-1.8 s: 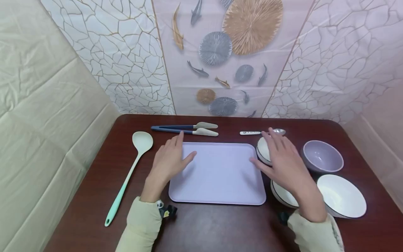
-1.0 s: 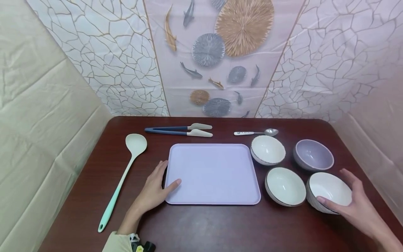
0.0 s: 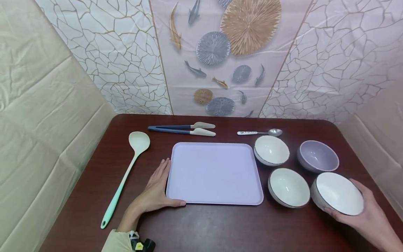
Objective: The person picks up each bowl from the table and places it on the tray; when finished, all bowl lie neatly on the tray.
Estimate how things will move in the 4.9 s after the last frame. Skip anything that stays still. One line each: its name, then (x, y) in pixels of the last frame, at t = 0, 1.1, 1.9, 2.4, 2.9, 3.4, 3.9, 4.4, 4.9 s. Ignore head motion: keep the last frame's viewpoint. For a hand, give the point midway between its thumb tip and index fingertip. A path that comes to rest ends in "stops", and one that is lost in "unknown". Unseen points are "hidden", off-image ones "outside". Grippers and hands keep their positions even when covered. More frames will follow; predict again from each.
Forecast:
white bowl with black rim: (338, 194) (191, 137) (187, 145) (186, 148) stops
purple bowl: (318, 157) (318, 157) (318, 157) (318, 157) (318, 157) (318, 157) (318, 157) (317, 155) (321, 146)
right hand: (341, 192) (199, 136) (194, 144) (193, 146) (219, 132) (335, 139) (328, 152) (323, 155) (327, 147)

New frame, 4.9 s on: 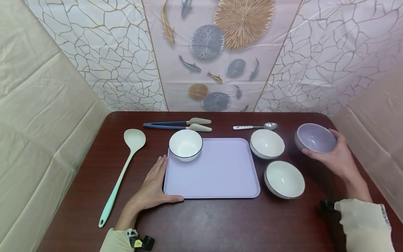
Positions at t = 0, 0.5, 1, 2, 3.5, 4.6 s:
purple bowl: (315, 139) (305, 131) (241, 126) (220, 143) stops
right hand: (321, 140) (310, 130) (248, 125) (227, 142) (271, 160) (288, 178)

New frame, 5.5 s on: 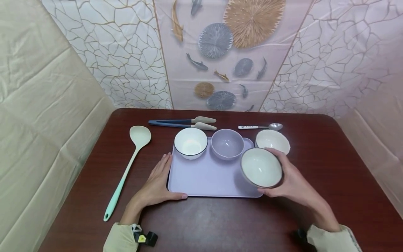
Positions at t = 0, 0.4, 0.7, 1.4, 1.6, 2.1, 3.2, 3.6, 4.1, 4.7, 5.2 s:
pale green bowl with brown rim: (261, 169) (211, 170) (199, 171) (194, 175) stops
white bowl with scalloped rim: (273, 143) (273, 143) (273, 143) (273, 143) (273, 143) (273, 143) (273, 143) (271, 145) (272, 142) (273, 137) (265, 149)
right hand: (265, 168) (217, 169) (205, 170) (200, 174) (200, 174) (201, 174) (279, 139) (277, 143) (277, 140) (278, 135) (268, 149)

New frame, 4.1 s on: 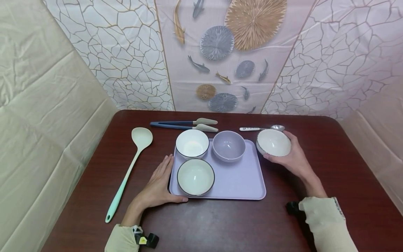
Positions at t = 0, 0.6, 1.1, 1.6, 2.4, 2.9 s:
white bowl with scalloped rim: (273, 143) (275, 139) (266, 151) (245, 173) (239, 182) (238, 182)
right hand: (279, 142) (280, 137) (270, 151) (251, 172) (244, 180) (243, 180)

